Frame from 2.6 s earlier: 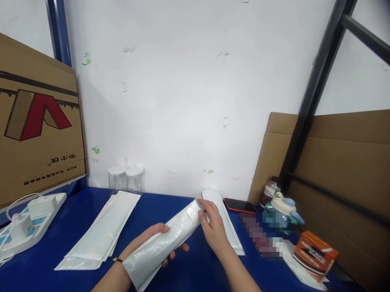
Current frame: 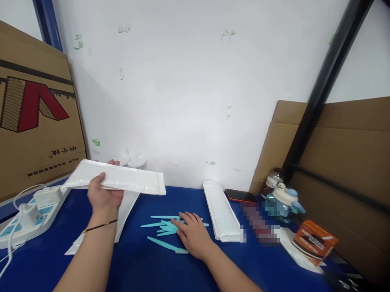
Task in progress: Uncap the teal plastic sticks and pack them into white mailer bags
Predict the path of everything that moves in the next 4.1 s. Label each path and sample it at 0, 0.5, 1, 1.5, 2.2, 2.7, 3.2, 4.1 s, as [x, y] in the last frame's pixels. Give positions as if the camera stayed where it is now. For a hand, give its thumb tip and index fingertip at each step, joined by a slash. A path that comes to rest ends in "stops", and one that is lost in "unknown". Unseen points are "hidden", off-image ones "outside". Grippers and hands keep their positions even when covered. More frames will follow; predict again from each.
white bubble mailer: [116, 178] [178, 193] stops
bunch of teal plastic sticks: [169, 228] [177, 228] [178, 227] [177, 210] [184, 210] [180, 208] [186, 208] [182, 209]
teal plastic stick: hidden hidden hidden hidden [191, 218] [184, 226] [180, 242] [180, 242]
clear plastic cap: hidden hidden hidden hidden [198, 224] [194, 225] [204, 214] [200, 217]
left hand: [110, 172]/[109, 162] [169, 188]/[167, 186] [176, 246]/[178, 212] [178, 217]/[177, 203] [183, 215]/[185, 206] [184, 222]/[183, 229] [186, 219]/[191, 214] [179, 217]/[179, 221]
right hand: [181, 230]/[173, 220] [196, 216]/[188, 208] [183, 236]/[189, 215] [184, 219]/[182, 207] [201, 210]/[198, 213] [195, 222]/[195, 225] [207, 215]/[201, 215] [217, 216]/[210, 205]

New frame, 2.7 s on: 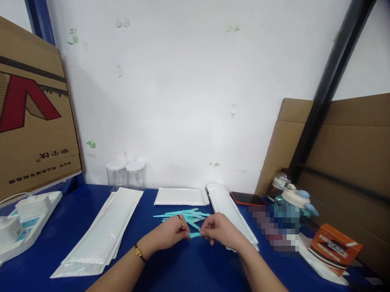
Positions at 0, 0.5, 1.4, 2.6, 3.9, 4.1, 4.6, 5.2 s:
teal plastic stick: [190, 236] [186, 255] stops
teal plastic stick: hidden hidden [192, 226] [186, 243] [181, 245] stops
teal plastic stick: hidden hidden hidden hidden hidden [188, 221] [189, 222] [184, 238]
clear plastic cap: [200, 234] [210, 221] [206, 224] [206, 224] [206, 224] hidden hidden hidden
clear plastic cap: hidden hidden hidden [210, 223] [210, 236] stops
left hand: [190, 232]/[190, 240] [192, 228]/[196, 221] [184, 226]/[184, 230] [184, 239]/[183, 237] [180, 226]/[181, 223] [178, 223]/[180, 220] [181, 219]/[178, 222] [172, 236]/[170, 239]
right hand: [203, 231]/[203, 235] [215, 222]/[207, 222] [224, 223]/[216, 210] [213, 220]/[212, 224] [211, 217]/[209, 221] [202, 221]/[202, 220] [202, 222]/[201, 223] [212, 225]/[214, 229]

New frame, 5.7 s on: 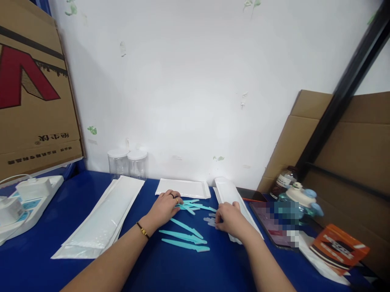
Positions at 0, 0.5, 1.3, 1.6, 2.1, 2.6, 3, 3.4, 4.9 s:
teal plastic stick: hidden [191, 210] [180, 229] [180, 229] [180, 229] hidden hidden hidden hidden
teal plastic stick: hidden hidden hidden [187, 211] [191, 210] [185, 225] [184, 224] [184, 224] hidden
teal plastic stick: hidden hidden hidden hidden hidden [196, 209] [188, 208] [193, 207] hidden
left hand: [179, 207]/[183, 204] [183, 206]/[184, 210] [178, 210]/[180, 207] [176, 207]/[179, 208] [186, 210]/[184, 213] [179, 224]/[176, 223] [177, 210]/[180, 204] [179, 203]/[177, 208] [183, 207]/[187, 195]
right hand: [219, 230]/[220, 229] [202, 212]/[202, 210] [213, 210]/[212, 214] [198, 214]/[198, 213] [205, 211]/[202, 214] [220, 220]/[219, 225] [202, 209]/[200, 211] [210, 204]/[208, 209] [215, 205]/[213, 208]

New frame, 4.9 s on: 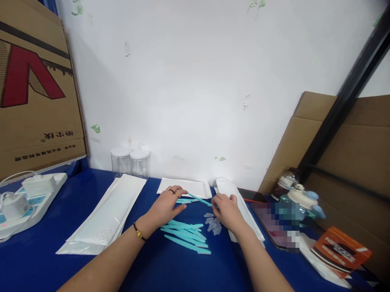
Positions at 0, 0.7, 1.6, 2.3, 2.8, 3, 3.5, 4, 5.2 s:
teal plastic stick: [199, 200] [189, 222] [187, 223] [187, 223] [187, 223] [187, 223] [187, 223] hidden hidden
teal plastic stick: hidden hidden [191, 206] [183, 218] [183, 218] [183, 218] [183, 218] hidden hidden
teal plastic stick: hidden hidden hidden [190, 200] [187, 204] [190, 204] [184, 216] hidden hidden
left hand: [185, 206]/[188, 194] [179, 217]/[175, 223] [185, 202]/[184, 206] [181, 211]/[183, 207] [177, 203]/[176, 207] [179, 202]/[179, 206] [170, 212]/[172, 216] [182, 223]/[186, 222] [185, 229]/[185, 222]
right hand: [216, 205]/[214, 208] [219, 209]/[216, 214] [200, 206]/[200, 214] [215, 206]/[212, 211] [208, 206]/[205, 204] [204, 206]/[201, 204] [214, 209]/[212, 213] [221, 218]/[216, 223] unknown

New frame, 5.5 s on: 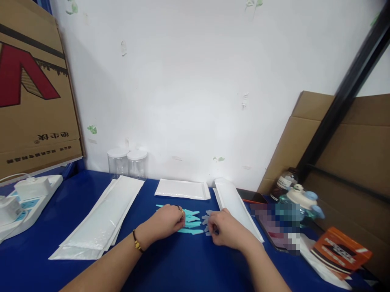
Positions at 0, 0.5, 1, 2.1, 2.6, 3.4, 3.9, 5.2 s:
teal plastic stick: hidden [188, 218] [188, 219] [193, 234] [188, 247] [188, 250] [180, 252] [180, 252]
clear plastic cap: hidden [208, 217] [213, 212] [204, 231] [199, 247] [202, 250] [199, 253] [199, 253]
clear plastic cap: hidden hidden hidden hidden hidden hidden [213, 231] [201, 235]
left hand: [184, 224]/[182, 226] [186, 213]/[181, 220] [185, 212]/[182, 219] [188, 233]/[189, 239] [184, 245]/[188, 247] [188, 251]/[189, 252] [181, 236]/[185, 232] [180, 225]/[182, 228]
right hand: [218, 234]/[213, 235] [213, 220]/[207, 220] [212, 212]/[210, 212] [203, 233]/[205, 237] [207, 247]/[204, 249] [215, 223]/[212, 223] [223, 235]/[215, 233] [208, 236]/[206, 235]

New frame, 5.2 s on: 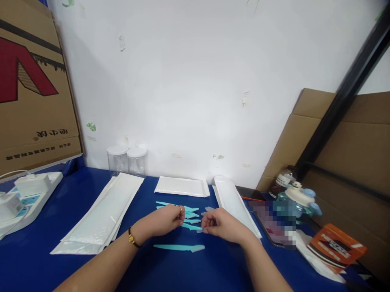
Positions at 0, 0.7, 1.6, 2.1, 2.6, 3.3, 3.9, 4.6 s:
teal plastic stick: [189, 226] [183, 237] stops
teal plastic stick: hidden [185, 220] [188, 222] [189, 224] [189, 223] [189, 224] [184, 231] [184, 231]
clear plastic cap: [200, 230] [198, 240] stops
clear plastic cap: hidden [207, 223] [203, 229] [202, 228] [200, 229] [200, 228] [198, 234] [198, 234]
left hand: [179, 221]/[182, 224] [180, 225]/[182, 220] [179, 219]/[180, 221] [180, 218]/[181, 221] [179, 216]/[181, 220] [179, 218]/[180, 221] [179, 224]/[180, 223] [177, 213]/[178, 214]
right hand: [207, 232]/[205, 231] [211, 226]/[207, 226] [211, 235]/[207, 228] [208, 230]/[205, 231] [209, 232]/[206, 232] [207, 231]/[204, 231] [213, 218]/[210, 219] [216, 228]/[213, 226]

